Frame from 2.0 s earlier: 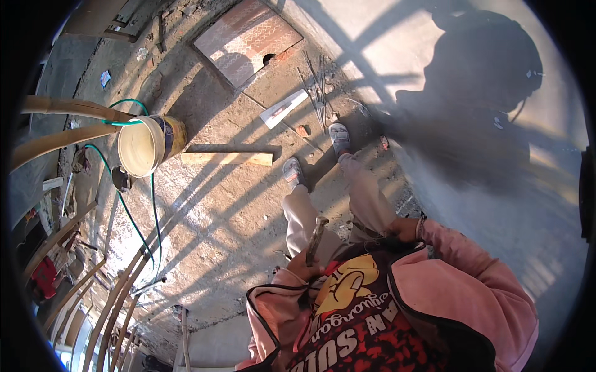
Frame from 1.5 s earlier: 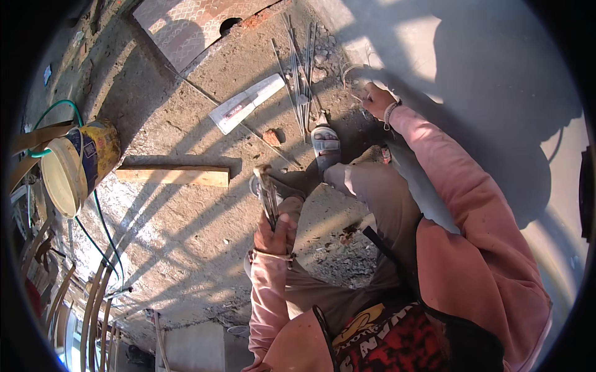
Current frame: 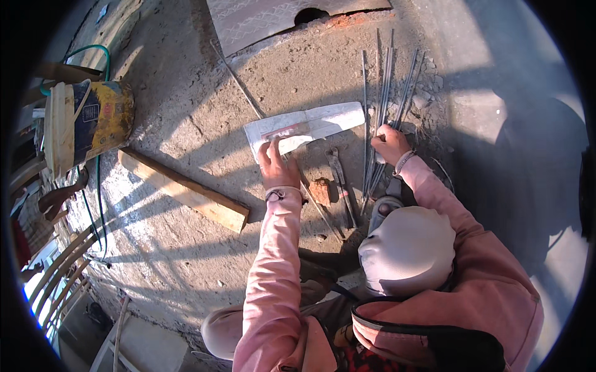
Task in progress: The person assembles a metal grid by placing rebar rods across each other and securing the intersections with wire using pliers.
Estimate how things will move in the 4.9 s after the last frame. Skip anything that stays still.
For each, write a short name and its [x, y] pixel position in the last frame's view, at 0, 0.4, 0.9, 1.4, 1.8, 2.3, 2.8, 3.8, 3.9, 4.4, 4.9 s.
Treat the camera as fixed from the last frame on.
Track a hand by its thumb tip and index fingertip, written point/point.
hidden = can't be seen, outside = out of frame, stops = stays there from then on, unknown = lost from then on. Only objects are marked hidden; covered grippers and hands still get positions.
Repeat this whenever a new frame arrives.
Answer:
plastering trowel: [303, 127] [250, 103] [213, 130] stops
long thin rusty rod: [261, 116] [261, 116] [286, 158] [259, 167] [263, 176] stops
short steel rebar rod: hidden hidden [319, 133] [309, 124] [308, 124] [307, 129] [309, 124] stops
short steel rebar rod: hidden hidden hidden hidden hidden hidden hidden hidden hidden [339, 148] [311, 132]
short steel rebar rod: hidden hidden hidden hidden hidden hidden hidden hidden hidden [334, 135] [309, 150]
short steel rebar rod: hidden hidden hidden hidden hidden hidden hidden [459, 246] [453, 246] [411, 201] [329, 129]
left hand: [293, 156]/[279, 139] [238, 134]/[225, 127] [298, 151]/[287, 140] [268, 168]/[264, 162] [325, 155]/[318, 149] [323, 154]/[313, 145] [316, 170]/[303, 163] [421, 292]/[407, 264] [425, 291]/[412, 264] [381, 252]/[373, 228] [322, 175]/[318, 168]
right hand: [376, 139]/[380, 138] [382, 138]/[387, 137] [345, 145]/[347, 150] [371, 137]/[382, 129] [397, 135]/[401, 131] [377, 130]/[384, 132] [341, 152]/[348, 151] [411, 286]/[412, 282] [408, 285]/[411, 281] [385, 219]/[382, 213] [323, 142]/[323, 132]

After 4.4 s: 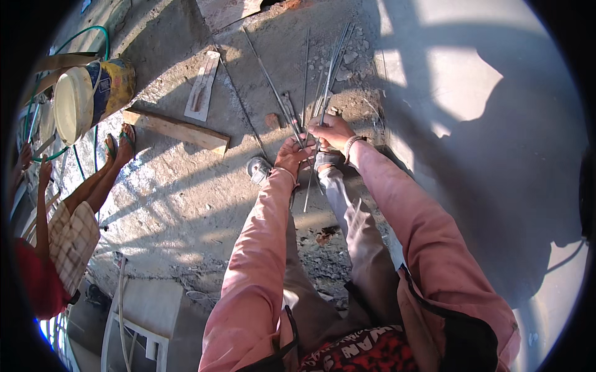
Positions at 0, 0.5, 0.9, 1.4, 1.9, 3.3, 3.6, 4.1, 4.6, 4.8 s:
long thin rusty rod: [244, 107] [244, 107] [244, 107] [244, 107] [244, 107] [239, 102] [240, 100] [232, 112] stops
short steel rebar rod: [268, 77] [268, 77] [268, 77] [268, 77] [268, 77] [268, 77] [271, 78] [249, 81] [261, 79] [270, 76]
short steel rebar rod: [276, 89] [268, 83] [266, 79] [263, 74] [263, 74] [263, 74] [263, 74] [246, 80] stops
short steel rebar rod: [271, 84] [266, 93] [256, 75] [254, 87] [247, 87] [247, 87] [247, 87] [232, 89] [230, 96] [229, 91]
short steel rebar rod: [322, 116] [281, 80] [272, 70] [284, 67] [318, 60] stops
left hand: [310, 149]/[305, 136] [277, 110]/[275, 106] [263, 92]/[261, 92] [264, 94]/[254, 90] [275, 98]/[273, 92] [247, 93]/[242, 95] [258, 101]/[250, 102] [242, 104]/[237, 104] stops
right hand: [308, 128]/[309, 126] [277, 89]/[278, 82] [273, 76]/[274, 72] [279, 73]/[281, 71] [293, 77]/[293, 68] [295, 100]/[299, 96] [274, 93]/[280, 86] [258, 99]/[263, 93] [267, 90]/[272, 89] [274, 86]/[278, 83]

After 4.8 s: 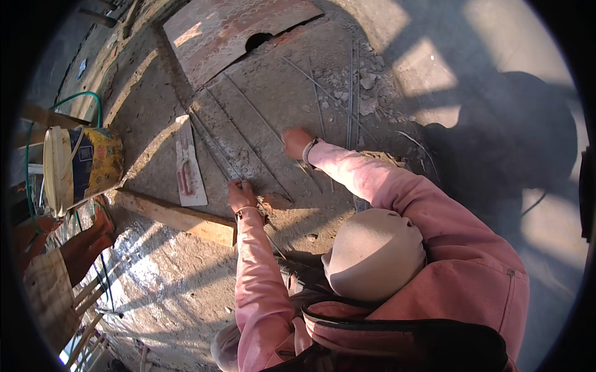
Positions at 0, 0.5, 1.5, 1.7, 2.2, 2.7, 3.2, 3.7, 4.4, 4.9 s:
short steel rebar rod: [332, 98] [336, 103] [270, 137] [267, 134] [258, 137] stops
short steel rebar rod: [321, 121] [321, 121] [321, 121] [321, 121] [321, 121] [320, 115] [292, 122] [305, 122] [305, 113] [304, 102]
short steel rebar rod: [359, 102] [359, 102] [355, 108] [357, 108] [358, 111] [355, 110] [320, 112] [323, 120] [349, 111] [357, 97]
left hand: [245, 181]/[239, 181] [291, 164]/[286, 159] [287, 158]/[280, 158] [289, 156]/[281, 158] [274, 158]/[270, 159] [332, 169]/[324, 165] [275, 157]/[275, 158] [313, 158]/[307, 157] [338, 152]/[327, 152] [337, 141]/[328, 144]
right hand: [284, 147]/[288, 143] [361, 129]/[364, 125] [328, 135]/[329, 136] [339, 143]/[341, 142] [362, 118]/[364, 118] [352, 124]/[357, 123] [299, 130]/[302, 126] [317, 122]/[327, 118] [352, 109]/[362, 106] [358, 100]/[368, 86]

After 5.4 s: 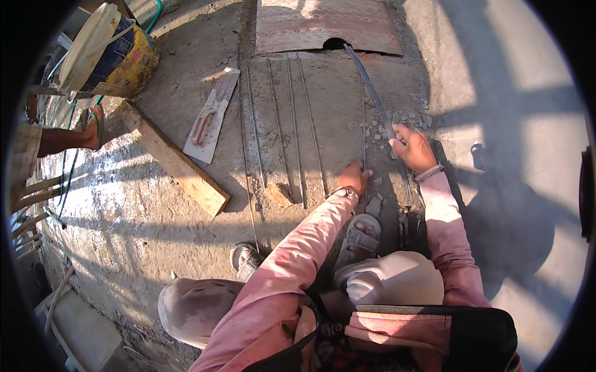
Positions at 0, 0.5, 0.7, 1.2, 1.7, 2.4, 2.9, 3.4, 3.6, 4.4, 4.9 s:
short steel rebar rod: [391, 132] [321, 90] [323, 91] [318, 87] [321, 90] [311, 103] [310, 71] stops
short steel rebar rod: [389, 134] [321, 94] [323, 92] [318, 90] [318, 92] [311, 105] [308, 92] [308, 92] [308, 92] [316, 108] [313, 114]
short steel rebar rod: [393, 133] [321, 97] [323, 94] [318, 93] [320, 93] [310, 115] [308, 119] [316, 118] [314, 136] [321, 126] [309, 157]
left hand: [366, 171]/[357, 166] [288, 155]/[283, 150] [294, 163]/[289, 154] [288, 166]/[287, 157] [280, 164]/[275, 156] [268, 174]/[263, 166] [263, 174]/[259, 165] [268, 171]/[262, 162] [267, 170]/[261, 162] [266, 149]/[266, 140] [270, 161]/[271, 155]
right hand: [395, 142]/[395, 128] [336, 92]/[330, 86] [331, 85]/[327, 80] [319, 86]/[316, 83] [323, 94]/[320, 88] [309, 109]/[309, 104] [307, 76]/[306, 73] [312, 124]/[306, 117] [312, 135]/[307, 132] [319, 112]/[311, 109] [324, 119]/[315, 113]

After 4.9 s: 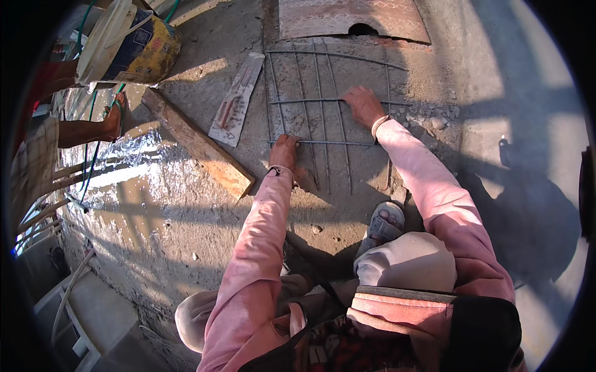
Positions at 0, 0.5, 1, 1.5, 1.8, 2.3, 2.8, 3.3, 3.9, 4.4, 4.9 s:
long thin rusty rod: [269, 130] [269, 130] [258, 155] [194, 154] [197, 176] [203, 163] stops
short steel rebar rod: [280, 110] [280, 110] [280, 110] [280, 110] [280, 110] [280, 110] [277, 114] [249, 122] [322, 124] [356, 125] [341, 132]
short steel rebar rod: [335, 142] [340, 142] [344, 146] [346, 148] [355, 149] stops
left hand: [297, 145]/[298, 140] [280, 153]/[268, 148] [259, 141]/[258, 142] [196, 147]/[196, 150] [195, 199]/[196, 201] [265, 164]/[265, 155] [282, 131]/[273, 133] [254, 144]/[247, 144] [283, 170]/[280, 166] [300, 127]/[307, 120] [291, 135]/[298, 130]
right hand: [352, 104]/[342, 99] [356, 146]/[349, 141] [361, 151]/[352, 144] [360, 148]/[356, 142] [363, 165]/[357, 159] [347, 175]/[351, 172] [345, 170]/[348, 165] [346, 168]/[347, 165] [384, 157]/[382, 155] [415, 141]/[414, 134] [395, 134]/[394, 131]

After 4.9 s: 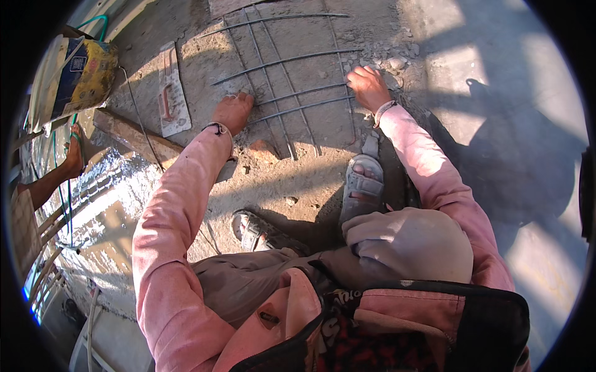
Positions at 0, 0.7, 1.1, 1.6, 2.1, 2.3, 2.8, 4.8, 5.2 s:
short steel rebar rod: [291, 82] [291, 82] [291, 82] [291, 82] [284, 72] [286, 74] [286, 71] [292, 82] [292, 82]
short steel rebar rod: [252, 88] [252, 88] [252, 88] [252, 88] [250, 86] [244, 89] [240, 86] [234, 92] [232, 84]
short steel rebar rod: [293, 95] [283, 79] stops
short steel rebar rod: [307, 106] [307, 106] [308, 117] [308, 126] [303, 129] stops
red brick fragment: [264, 151] [264, 151] [264, 151] [267, 185] [265, 195] stops
left hand: [242, 110]/[248, 103] [252, 116]/[253, 106] [255, 138]/[257, 130] [267, 177]/[273, 172] [275, 161]/[280, 153] [268, 163]/[267, 156] [262, 155]/[258, 163] [243, 92]/[241, 85] [249, 83]/[248, 78]
right hand: [353, 83]/[351, 80] [346, 74]/[346, 71] [349, 112]/[343, 109] [344, 124]/[333, 120] [316, 148]/[315, 144] [313, 149]/[315, 146] [317, 147]/[316, 142] [352, 96]/[357, 95] [355, 93]/[358, 93]

